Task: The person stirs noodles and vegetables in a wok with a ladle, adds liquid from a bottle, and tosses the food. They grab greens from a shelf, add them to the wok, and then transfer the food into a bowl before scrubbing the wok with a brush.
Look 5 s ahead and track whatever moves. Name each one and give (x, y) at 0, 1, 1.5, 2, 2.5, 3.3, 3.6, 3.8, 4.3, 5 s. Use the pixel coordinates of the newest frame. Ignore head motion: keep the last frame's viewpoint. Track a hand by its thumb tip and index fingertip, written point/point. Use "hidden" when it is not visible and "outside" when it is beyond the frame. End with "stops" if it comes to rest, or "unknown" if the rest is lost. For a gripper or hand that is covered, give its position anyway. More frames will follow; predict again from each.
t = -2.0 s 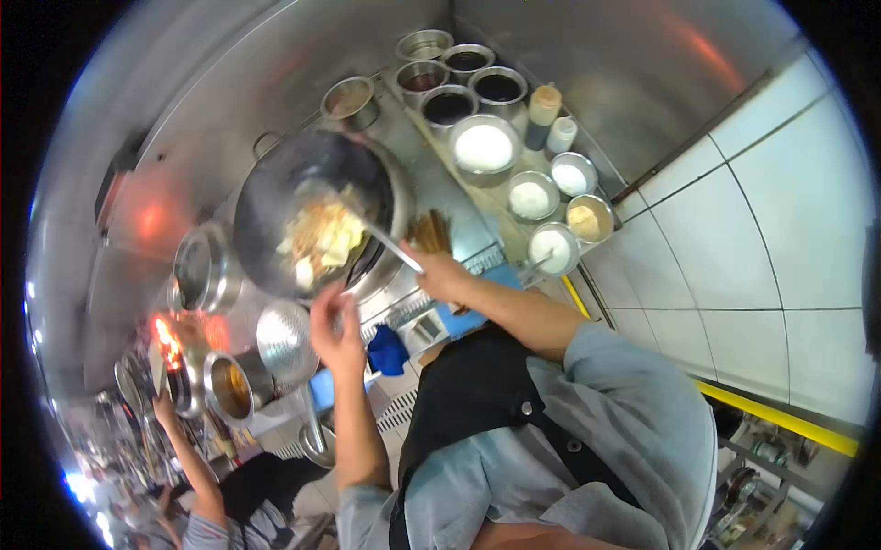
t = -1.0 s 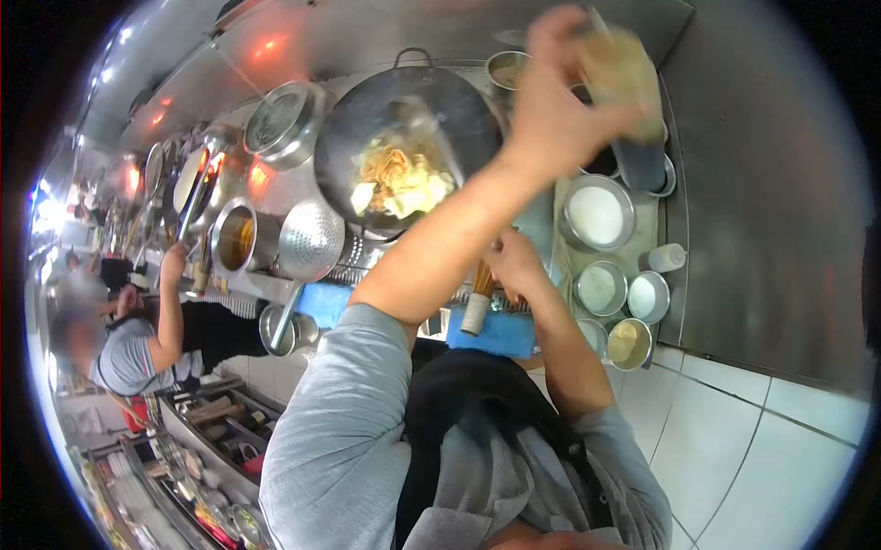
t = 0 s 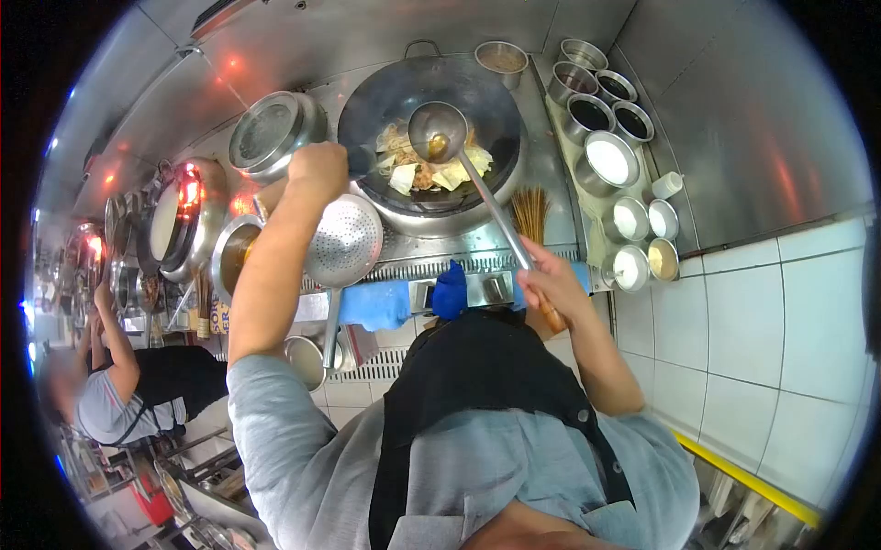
black wok: (429, 135) (429, 135) (429, 135) (429, 135) (429, 135) (429, 132) (439, 148) (441, 144) (438, 148) (435, 169)
long-handled metal ladle: (486, 197) (526, 202) (552, 187) (523, 139) (449, 141) (476, 178) (522, 225) (495, 190) (473, 208) (481, 185)
squeeze bottle with tan top: (324, 170) (643, 102) (658, 148) stops
dark blue cloth: (449, 291) (449, 291) (449, 291) (453, 285) (454, 281) (444, 213) (462, 240) (461, 232) (454, 234) (469, 271)
noodles with vegetables: (431, 164) (430, 140) (456, 142) (423, 141) (424, 150) (443, 151) (437, 153) (434, 131) (430, 146) (424, 126)
left hand: (332, 168)/(330, 165) (660, 110)/(641, 90) (663, 161)/(649, 135) (451, 253)/(420, 248) (466, 290)/(441, 272) (426, 194)/(441, 203) (450, 223)/(453, 225) (451, 220)/(452, 222) (438, 223)/(443, 226) (455, 256)/(458, 257)
right hand: (517, 272)/(511, 234) (559, 244)/(541, 219) (615, 242)/(608, 239) (551, 192)/(543, 163) (508, 175)/(490, 147) (559, 225)/(531, 195) (609, 284)/(585, 250) (555, 251)/(535, 219) (531, 265)/(508, 234) (535, 262)/(527, 224)

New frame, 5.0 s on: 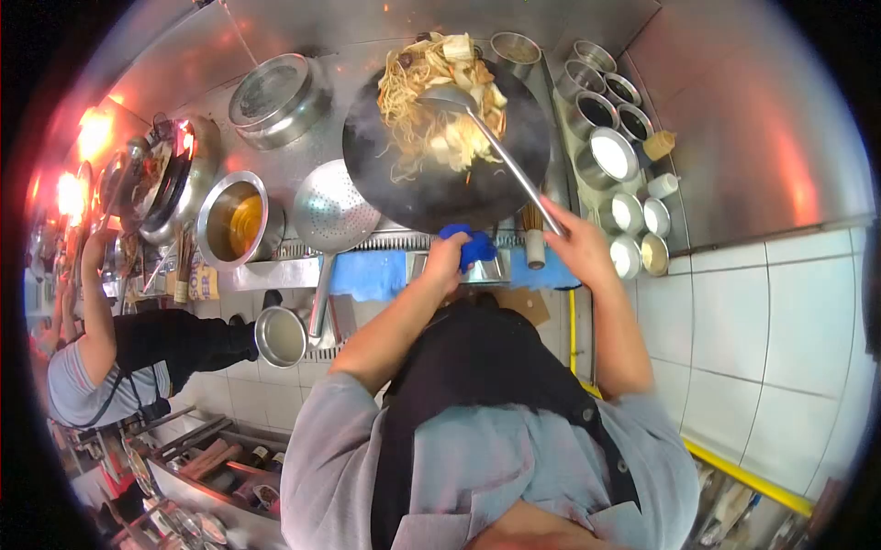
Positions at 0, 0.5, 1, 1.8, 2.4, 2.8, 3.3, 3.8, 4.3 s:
black wok: (446, 142) (445, 115) (445, 114) (445, 114) (445, 114) (445, 114) (450, 116) (448, 140) (437, 141)
long-handled metal ladle: (502, 154) (519, 145) (484, 129) (490, 151) (512, 165) (502, 130) (530, 180) (501, 164) (495, 176)
dark blue cloth: (471, 245) (462, 186) (449, 310) (400, 337) (374, 347) (414, 291) (467, 192) (454, 238) (445, 238)
noodles with vegetables: (440, 99) (447, 120) (461, 124) (454, 139) (445, 129) (443, 124) (451, 117) (437, 91) (430, 110)
left hand: (465, 224)/(466, 226) (458, 167)/(459, 172) (440, 298)/(449, 293) (389, 334)/(386, 322) (362, 347)/(360, 333) (398, 273)/(409, 268) (461, 172)/(462, 175) (445, 223)/(448, 219) (431, 223)/(436, 223)
right hand: (548, 234)/(544, 197) (550, 206)/(547, 176) (547, 162)/(520, 136) (546, 226)/(534, 185) (513, 210)/(521, 179) (517, 174)/(518, 146) (599, 247)/(587, 211) (559, 250)/(549, 212) (533, 269)/(536, 228)

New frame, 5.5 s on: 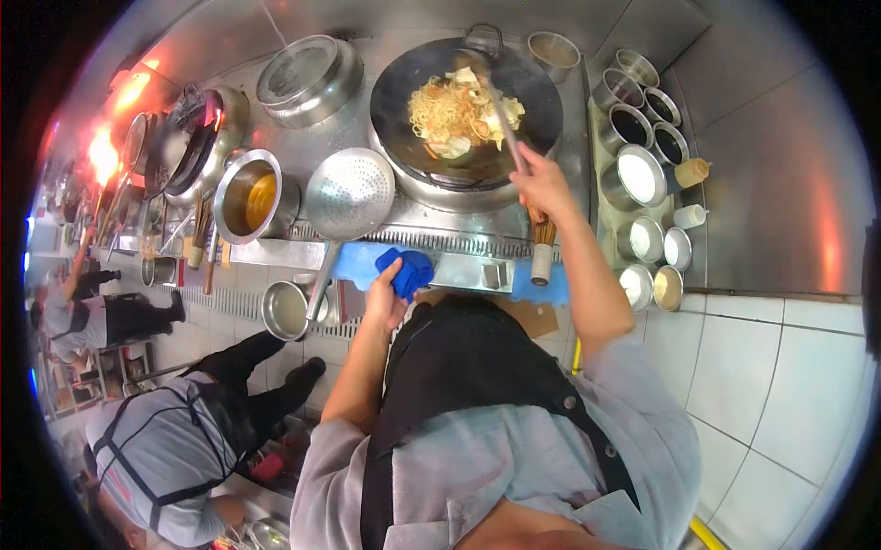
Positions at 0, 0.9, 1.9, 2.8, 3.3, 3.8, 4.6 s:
black wok: (465, 113) (461, 126) (450, 163) (457, 127) (454, 124) (458, 148) (467, 114)
long-handled metal ladle: (504, 124) (513, 203) (480, 197) (477, 224) (506, 247) (503, 187) (510, 124)
dark blue cloth: (407, 271) (461, 212) (449, 269) (444, 202) (444, 210) (449, 252) (452, 183)
noodles with vegetables: (463, 113) (447, 134) (430, 116) (409, 151) (404, 141) (436, 109) (459, 124)
left hand: (394, 253)/(404, 254) (452, 193)/(458, 192) (436, 261)/(439, 260) (424, 190)/(429, 197) (422, 194)/(425, 199) (436, 241)/(437, 237) (442, 166)/(447, 176)
right hand: (513, 171)/(517, 140) (567, 289)/(564, 244) (506, 280)/(511, 239) (524, 323)/(523, 279) (575, 365)/(573, 311) (534, 288)/(543, 248) (537, 166)/(537, 137)

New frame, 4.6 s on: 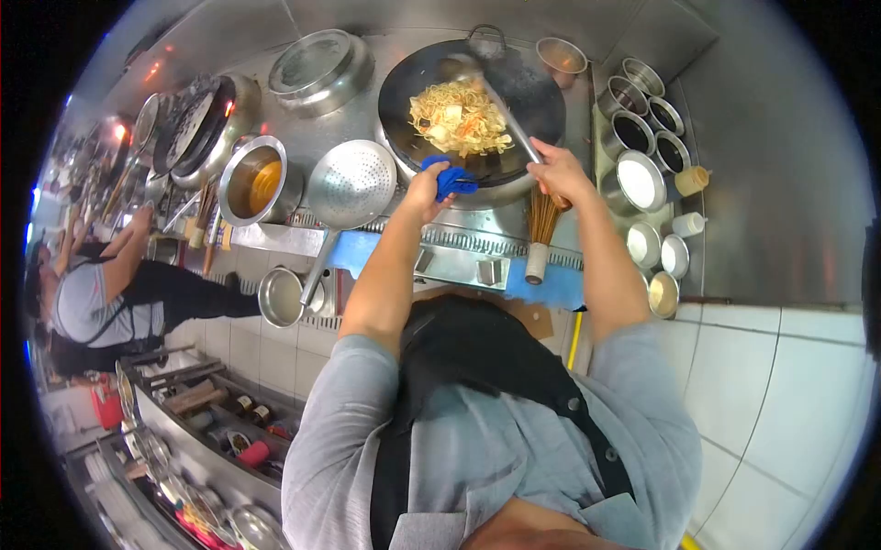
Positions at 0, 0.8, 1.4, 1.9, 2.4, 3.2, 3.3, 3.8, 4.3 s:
long-handled metal ladle: (509, 121) (600, 163) (610, 174) (519, 168) (494, 262) (530, 155) (526, 134) hidden hidden
dark blue cloth: (452, 179) (445, 254) (441, 257) stops
noodles with vegetables: (460, 118) (481, 124) (482, 126) (460, 126) (458, 161) (471, 135) (463, 129) stops
left hand: (441, 159)/(446, 170) (453, 264)/(431, 239) (446, 283)/(415, 260) (412, 437)/(402, 435) (413, 454)/(407, 453) (449, 422)/(443, 422) (453, 423)/(447, 426) (461, 473)/(456, 472) outside
right hand: (534, 163)/(536, 136) (639, 217)/(625, 185) (661, 209)/(639, 178) (531, 189)/(532, 160) (535, 268)/(534, 231) (575, 185)/(562, 157) (559, 175)/(556, 148) (468, 216)/(448, 197) (452, 415)/(440, 410)

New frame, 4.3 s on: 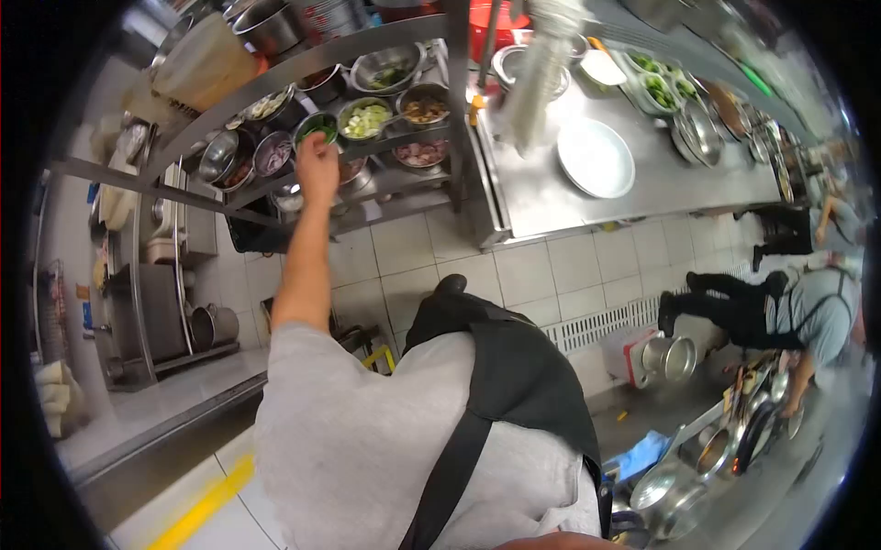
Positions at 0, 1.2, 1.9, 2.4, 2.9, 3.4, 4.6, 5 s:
dark blue cloth: (594, 490) (594, 490) (594, 490) (594, 490) (594, 490) (594, 490) (607, 525) (596, 532)
handful of greens: (318, 131) (290, 134) (566, 254) (655, 542) outside outside outside hidden
left hand: (329, 143)/(319, 134) (294, 128)/(288, 123) (586, 257)/(590, 252) (657, 547)/(658, 545) outside (631, 526)/(633, 522) (631, 535)/(613, 537) (607, 547)/(600, 547)
right hand: (554, 397)/(560, 387) (533, 348)/(539, 339) (558, 419)/(566, 410) outside outside outside outside outside

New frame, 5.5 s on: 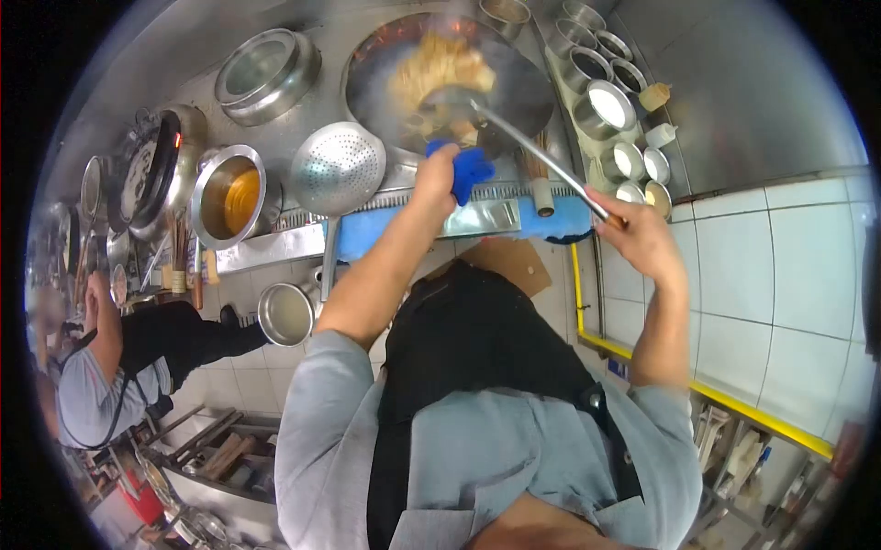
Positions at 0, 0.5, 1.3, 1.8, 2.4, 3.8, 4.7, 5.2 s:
black wok: (449, 85) (448, 91) (444, 83) (443, 80) (440, 70) stops
long-handled metal ladle: (523, 140) (506, 133) (506, 129) (493, 127) (523, 100) (481, 87) (497, 55) (497, 88)
dark blue cloth: (465, 168) (469, 184) (465, 163) (457, 153) (460, 141) (403, 252) (390, 98) (383, 110)
left hand: (456, 145)/(466, 145) (455, 164)/(462, 164) (455, 137)/(465, 138) (449, 132)/(456, 134) (451, 121)/(456, 123) (398, 236)/(401, 226) (394, 81)/(392, 76) (362, 95)/(382, 70)
right hand: (601, 225)/(587, 190) (581, 220)/(566, 183) (579, 212)/(562, 177) (554, 201)/(540, 168) (534, 171)/(539, 144) (549, 132)/(531, 102) (537, 115)/(525, 84) (567, 145)/(545, 118)

